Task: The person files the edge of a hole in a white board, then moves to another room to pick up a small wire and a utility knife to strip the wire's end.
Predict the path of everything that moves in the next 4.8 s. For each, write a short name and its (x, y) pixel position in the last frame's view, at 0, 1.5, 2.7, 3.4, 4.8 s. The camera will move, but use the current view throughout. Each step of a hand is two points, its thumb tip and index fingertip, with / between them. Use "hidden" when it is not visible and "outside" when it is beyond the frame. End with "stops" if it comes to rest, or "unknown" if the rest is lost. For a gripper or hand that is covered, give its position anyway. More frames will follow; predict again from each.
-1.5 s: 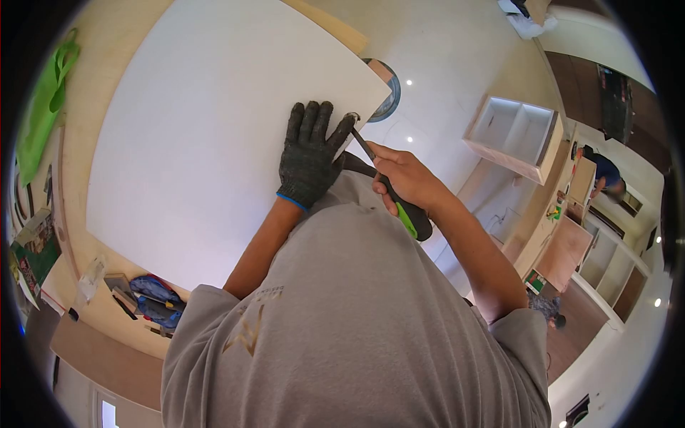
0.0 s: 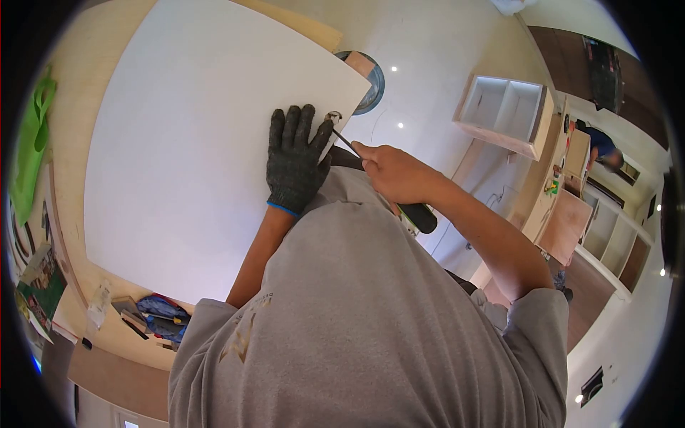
file with green and black handle: (380, 180) (383, 170) (394, 145) (407, 133) (401, 143)
right hand: (371, 163)/(357, 147) (387, 175)/(362, 144) (401, 159)/(375, 130) (400, 140)/(372, 111) (397, 140)/(362, 114)

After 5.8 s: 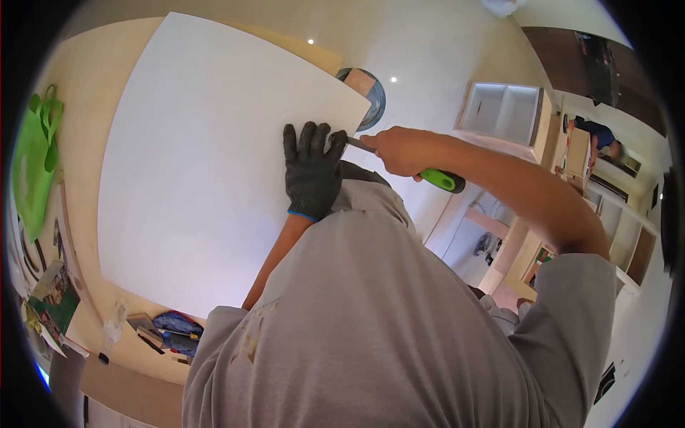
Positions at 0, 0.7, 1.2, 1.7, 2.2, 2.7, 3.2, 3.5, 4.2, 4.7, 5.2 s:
file with green and black handle: (407, 164) (405, 165) (405, 167) (406, 165) (403, 169) (397, 172) (393, 158) (398, 158) (390, 173) (389, 183) (388, 184)
right hand: (398, 164)/(366, 141) (406, 164)/(370, 138) (400, 164)/(373, 142) (395, 161)/(374, 147) (383, 159)/(362, 148) (375, 162)/(360, 159) (391, 160)/(364, 141) (376, 155)/(360, 152) (386, 178)/(369, 147) (378, 173)/(368, 175) (385, 180)/(374, 163)

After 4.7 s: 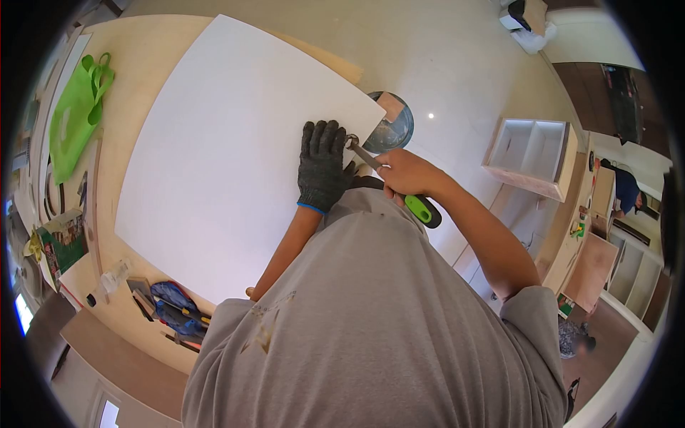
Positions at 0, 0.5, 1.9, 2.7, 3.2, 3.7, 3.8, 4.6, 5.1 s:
file with green and black handle: (394, 183) (394, 187) (395, 189) (393, 191) (395, 188) (399, 177) (403, 175) (423, 182) (450, 184)
left hand: (349, 162)/(342, 131) (350, 162)/(343, 131) (351, 163)/(353, 140) (350, 155)/(351, 137) (351, 154)/(352, 139) (351, 158)/(351, 143) (352, 160)/(354, 144) (353, 151)/(347, 140) (354, 144)/(348, 139)
right hand: (382, 171)/(375, 175) (391, 182)/(384, 166) (396, 185)/(382, 162) (382, 178)/(377, 184) (388, 180)/(381, 162) (397, 176)/(386, 159) (404, 182)/(390, 161) (421, 186)/(414, 171) (453, 190)/(446, 180)

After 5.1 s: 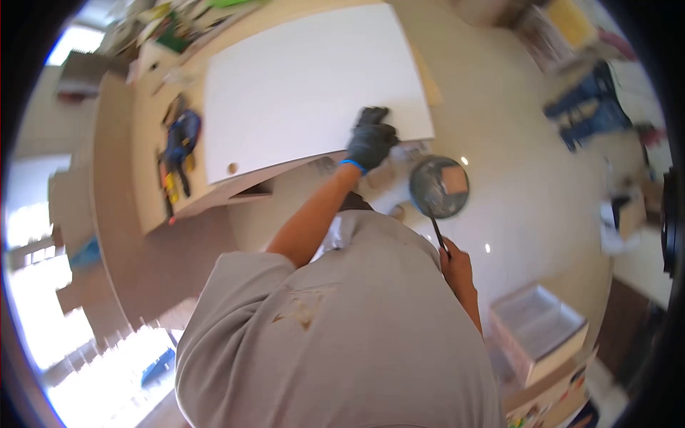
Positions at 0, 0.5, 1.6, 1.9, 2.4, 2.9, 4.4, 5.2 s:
file with green and black handle: (442, 244) (442, 234) (438, 234) (421, 223) (289, 215) (261, 212) (262, 125) (262, 125)
blue and black utility knife: (174, 141) (174, 141) (174, 141) (174, 141) (174, 141) hidden (155, 150) (328, 166)
left hand: (393, 140)/(393, 135) (376, 130)/(379, 124) (362, 221)/(358, 218) (323, 201)/(321, 198) (224, 201)/(226, 205) (171, 140)/(165, 132) (164, 154)/(165, 150) (313, 184)/(323, 186)
right hand: (441, 251)/(442, 239) (440, 237)/(439, 223) (433, 231)/(435, 218) (412, 232)/(414, 213) (286, 227)/(286, 207) (258, 224)/(257, 203) (273, 193)/(276, 172) (327, 189)/(336, 161)

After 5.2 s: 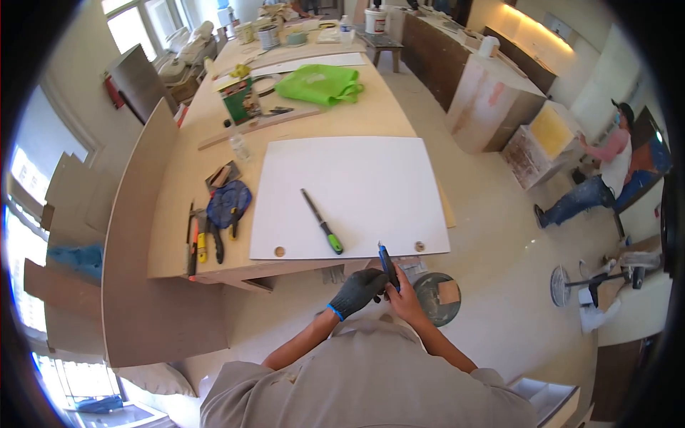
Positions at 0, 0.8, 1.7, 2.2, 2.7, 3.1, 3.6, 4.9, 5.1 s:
blue and black utility knife: (389, 267) (461, 301) (527, 381) (559, 347) (586, 326) (600, 330) (611, 346) hidden hidden
left hand: (385, 278)/(387, 282) (438, 283)/(435, 284) (539, 370)/(531, 372) (571, 335)/(566, 337) (596, 319)/(591, 322) (608, 323)/(604, 325) (617, 340)/(614, 343) unknown
right hand: (385, 286)/(392, 265) (466, 301)/(458, 300) (534, 378)/(526, 380) (563, 342)/(557, 346) (590, 322)/(585, 322) (604, 328)/(600, 328) (614, 346)/(610, 345) unknown

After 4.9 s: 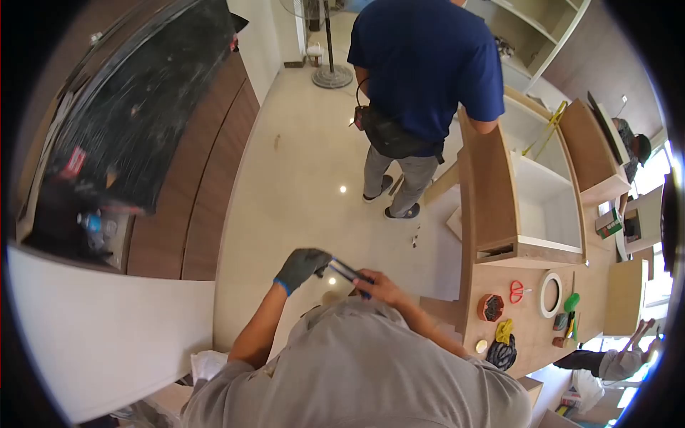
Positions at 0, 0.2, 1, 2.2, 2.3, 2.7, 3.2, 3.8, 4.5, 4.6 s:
blue and black utility knife: (351, 275) (345, 210) (288, 84) (334, 30) (338, 28) (337, 18) (351, 15) (398, 8) (389, 4) outside
left hand: (328, 255)/(328, 263) (328, 190)/(329, 196) (274, 79)/(276, 83) (327, 25)/(327, 29) (332, 23)/(331, 26) (333, 14)/(332, 17) (345, 11)/(343, 14) (394, 3)/(392, 7) (386, 2)/(384, 5) outside
right hand: (354, 281)/(356, 287) (348, 217)/(346, 224) (288, 79)/(289, 87) (332, 27)/(331, 32) (336, 26)/(335, 32) (337, 17)/(336, 20) (351, 13)/(350, 17) (399, 7)/(397, 10) (390, 2)/(389, 5) outside

